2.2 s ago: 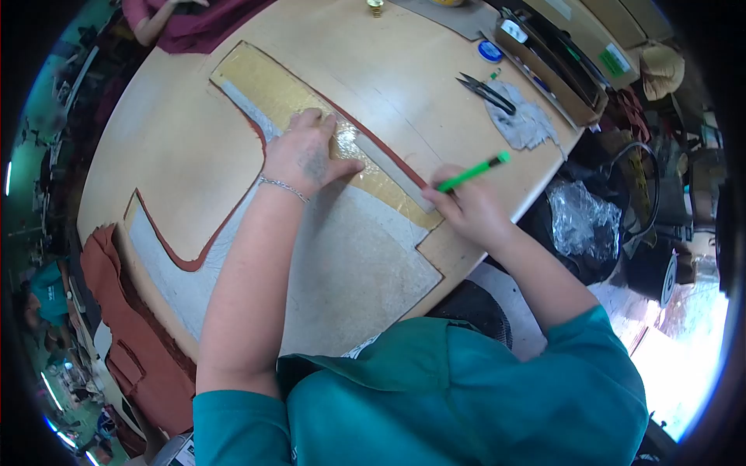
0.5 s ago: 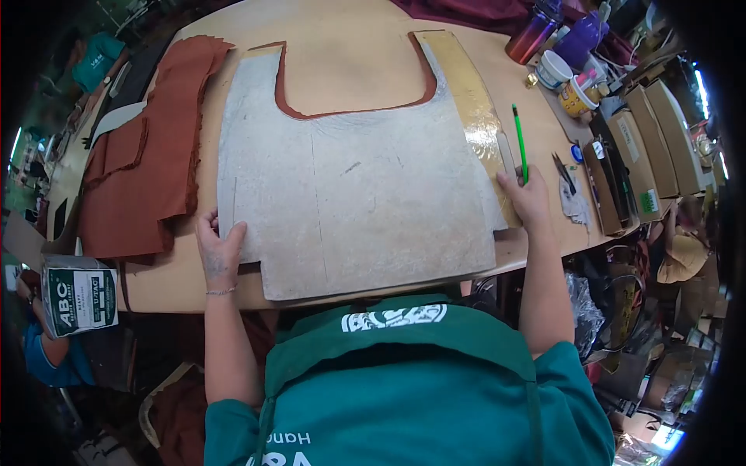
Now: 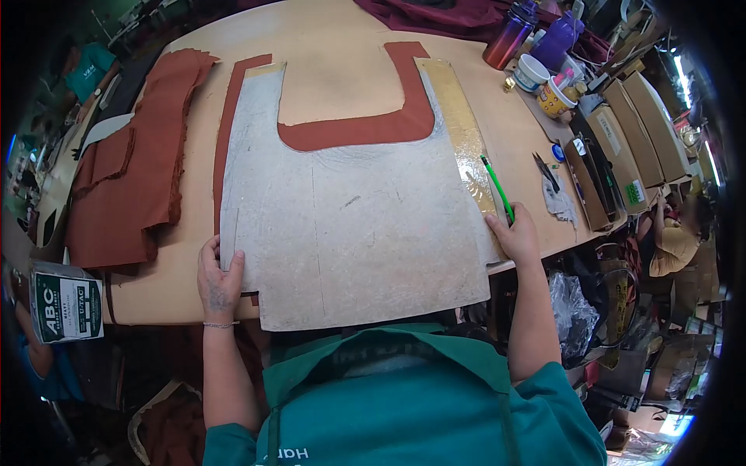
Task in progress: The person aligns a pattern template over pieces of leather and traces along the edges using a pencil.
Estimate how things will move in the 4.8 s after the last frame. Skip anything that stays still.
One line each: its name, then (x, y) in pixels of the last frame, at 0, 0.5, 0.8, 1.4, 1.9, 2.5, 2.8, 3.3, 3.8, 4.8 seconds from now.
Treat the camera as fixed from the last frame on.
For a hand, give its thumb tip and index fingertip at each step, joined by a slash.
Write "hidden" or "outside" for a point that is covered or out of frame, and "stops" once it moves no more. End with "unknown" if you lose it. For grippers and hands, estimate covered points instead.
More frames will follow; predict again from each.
green pencil: (498, 189) (517, 187) (507, 153) (516, 153) (495, 150) stops
gray U-shaped pattern template: (364, 227) (390, 224) (389, 222) (396, 223) (394, 222) (394, 222) (391, 221) stops
rust-brown leather panel: (356, 132) (356, 132) (231, 197) (229, 197) (230, 195) (228, 200) (228, 212) stops
left hand: (237, 254)/(221, 239) (240, 252)/(216, 234) (243, 248)/(215, 235) (199, 252)/(189, 247) (199, 252)/(184, 238) (199, 252)/(184, 237) (200, 252)/(183, 236) (192, 253)/(172, 239) (191, 270)/(173, 253) (198, 276)/(177, 254)
right hand: (489, 216)/(507, 208) (515, 211)/(528, 202) (507, 175)/(520, 171) (510, 173)/(522, 177) (501, 168)/(511, 166) stops

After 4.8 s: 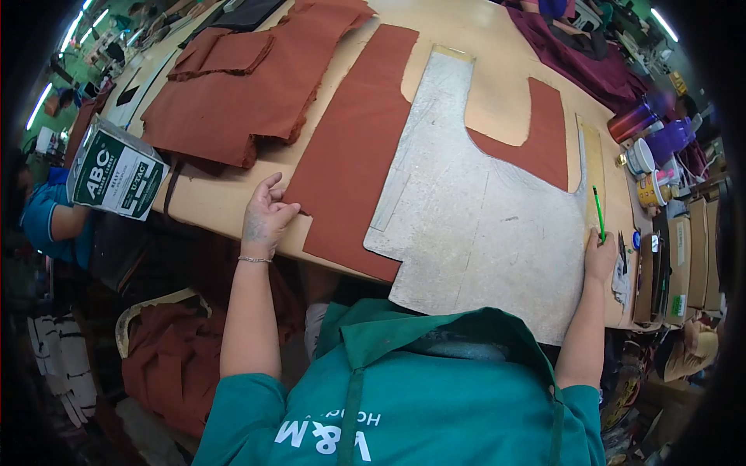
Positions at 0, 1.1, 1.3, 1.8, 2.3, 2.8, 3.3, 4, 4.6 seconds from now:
green pencil: (599, 214) (632, 251) (622, 238) (612, 239) stops
rust-brown leather panel: (347, 165) (347, 165) (349, 150) (364, 145) (161, 183) (151, 354) (188, 369) hidden hidden
left hand: (297, 206)/(280, 175) (291, 178)/(286, 170) (310, 144)/(306, 151) (375, 111)/(379, 104) (100, 203)/(111, 172) (135, 446)/(142, 442) (99, 391)/(94, 399) (284, 133)/(281, 128) (278, 127)/(268, 123)
right hand: (596, 229)/(600, 239) (637, 241)/(621, 238) (628, 230)/(614, 234) (618, 233)/(607, 244) stops

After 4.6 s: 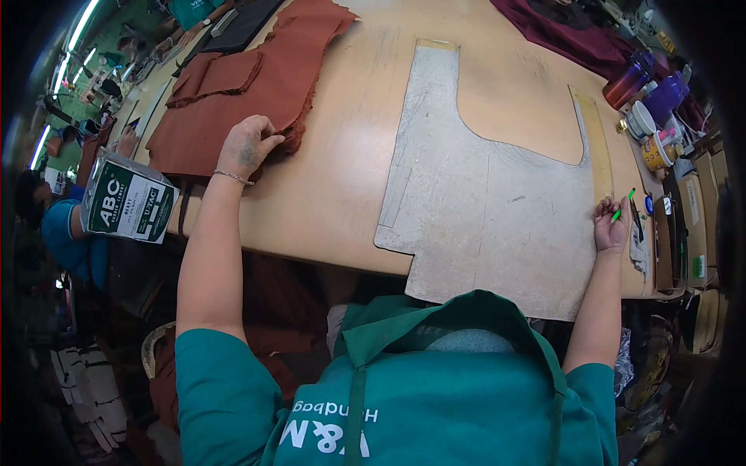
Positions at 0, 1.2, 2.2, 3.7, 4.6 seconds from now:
green pencil: (622, 206) (622, 206) (263, 57) (634, 240) (609, 200)
rust-brown leather panel: (256, 103) (261, 102) (249, 107) (479, 175) (493, 178)
left hand: (278, 138)/(267, 135) (275, 130)/(264, 138) (251, 128)/(244, 127) (235, 114)/(229, 108) (356, 193)/(346, 162)
right hand: (626, 197)/(617, 210) (626, 198)/(617, 210) (260, 95)/(270, 97) (618, 256)/(620, 250) (613, 223)/(620, 223)

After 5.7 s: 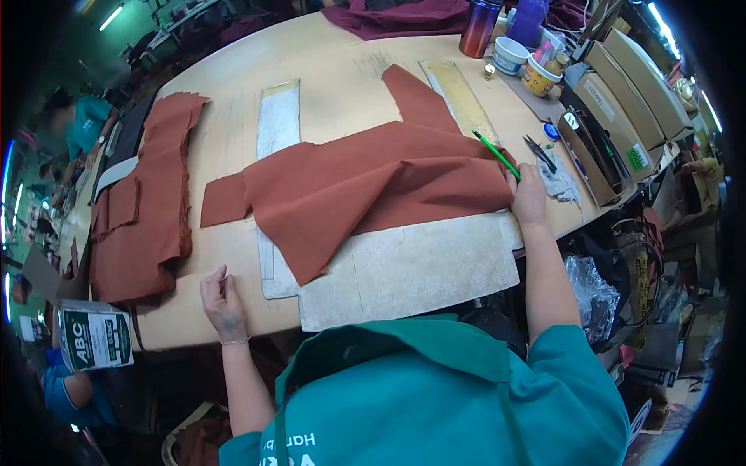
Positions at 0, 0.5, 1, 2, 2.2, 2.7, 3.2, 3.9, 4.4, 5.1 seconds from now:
green pencil: (498, 156) (498, 156) (508, 154) (625, 195) (618, 131) outside (477, 105) (462, 183) (381, 166) (540, 125)
gray U-shaped pattern template: (390, 250) (390, 250) (390, 250) (390, 250) (390, 250) (390, 250) (390, 250) (390, 250) (390, 250) (500, 170)
rust-brown leather panel: (367, 186) (365, 184) (360, 179) (375, 235) (356, 222) (260, 21) (335, 135) (338, 209) (342, 214) (333, 208)
left hand: (230, 279)/(223, 268) (293, 247)/(265, 240) (309, 260)/(294, 255) (201, 296)/(192, 291) (176, 216)/(174, 203) (79, 114)/(82, 100) (238, 181)/(242, 184) (245, 290)/(230, 289) (314, 242)/(290, 213) (299, 250)/(269, 211)
right hand: (510, 175)/(518, 173) (510, 174)/(517, 173) (513, 171)/(518, 173) (597, 226)/(600, 198) (566, 122)/(557, 113) outside (464, 133)/(467, 133) (470, 213)/(476, 187) (419, 160)/(411, 154) (516, 157)/(509, 141)

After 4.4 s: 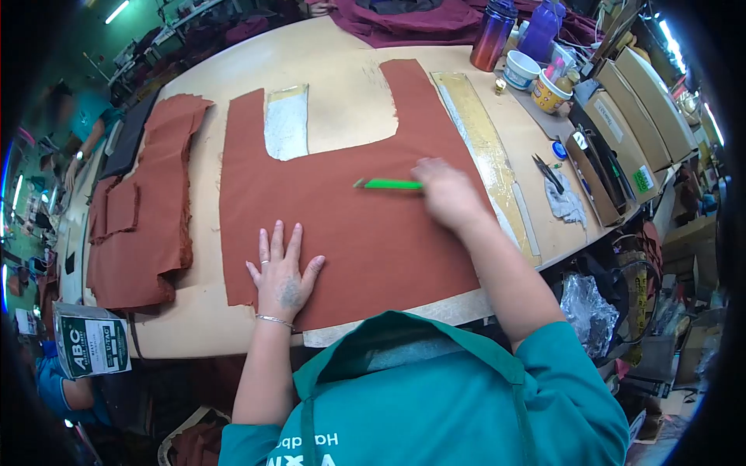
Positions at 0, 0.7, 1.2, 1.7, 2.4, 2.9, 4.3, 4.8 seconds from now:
green pencil: (390, 184) (553, 149) (683, 164) (682, 174) (696, 245) (697, 275) hidden (704, 316)
gray U-shaped pattern template: (495, 198) (504, 193) (546, 142) (545, 104) (567, 114) (568, 121) (603, 152) (559, 151)
rust-brown leather panel: (350, 233) (341, 226) (354, 213) (354, 227) (396, 223) (399, 215) (347, 207) (273, 158)
left hand: (321, 261)/(296, 230) (305, 268)/(274, 227) (315, 277)/(276, 226) (312, 270)/(278, 226) (416, 107)/(401, 102) (411, 90)/(394, 75) (382, 289)/(379, 240) (304, 228)/(292, 192)
right hand: (430, 180)/(422, 173) (528, 181)/(521, 163) (640, 161)/(643, 141) (640, 149)/(649, 134) (664, 199)/(679, 189) (671, 233)/(686, 225) (700, 290)/(707, 274) (687, 299)/(684, 276)

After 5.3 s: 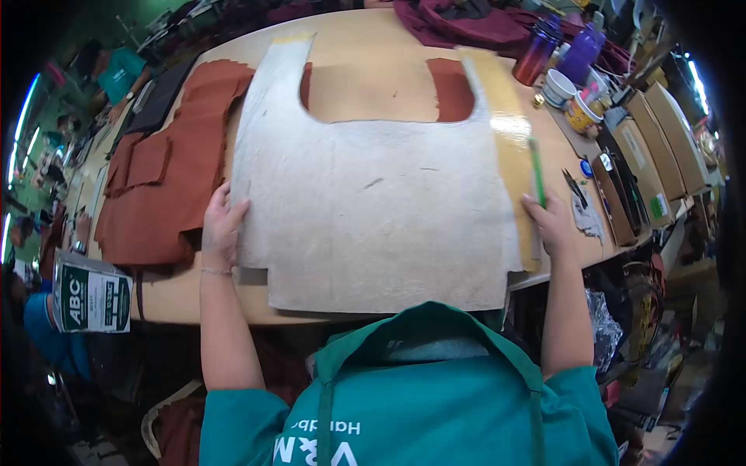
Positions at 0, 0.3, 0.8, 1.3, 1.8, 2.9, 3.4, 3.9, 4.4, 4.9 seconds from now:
green pencil: (537, 172) (493, 159) (480, 169) (480, 173) (485, 171) (490, 170) (486, 169) (499, 173) (498, 176) (497, 180)
gray U-shaped pattern template: (382, 204) (381, 202) (380, 204) (379, 201) (366, 202) (359, 201) (374, 201) (391, 211) (391, 209) (380, 204)
left hand: (246, 199)/(240, 179) (255, 195)/(249, 182) (270, 204)/(246, 181) (273, 201)/(249, 183) (279, 206)/(242, 181) (276, 219)/(244, 186) (272, 219)/(248, 189) (261, 226)/(242, 208) stops
right hand: (524, 198)/(525, 188) (495, 181)/(504, 172) (490, 183)/(507, 171) (491, 185)/(508, 167) (491, 183)/(506, 168) (491, 182)/(506, 167) (490, 185)/(504, 172) (500, 203)/(508, 191) stops

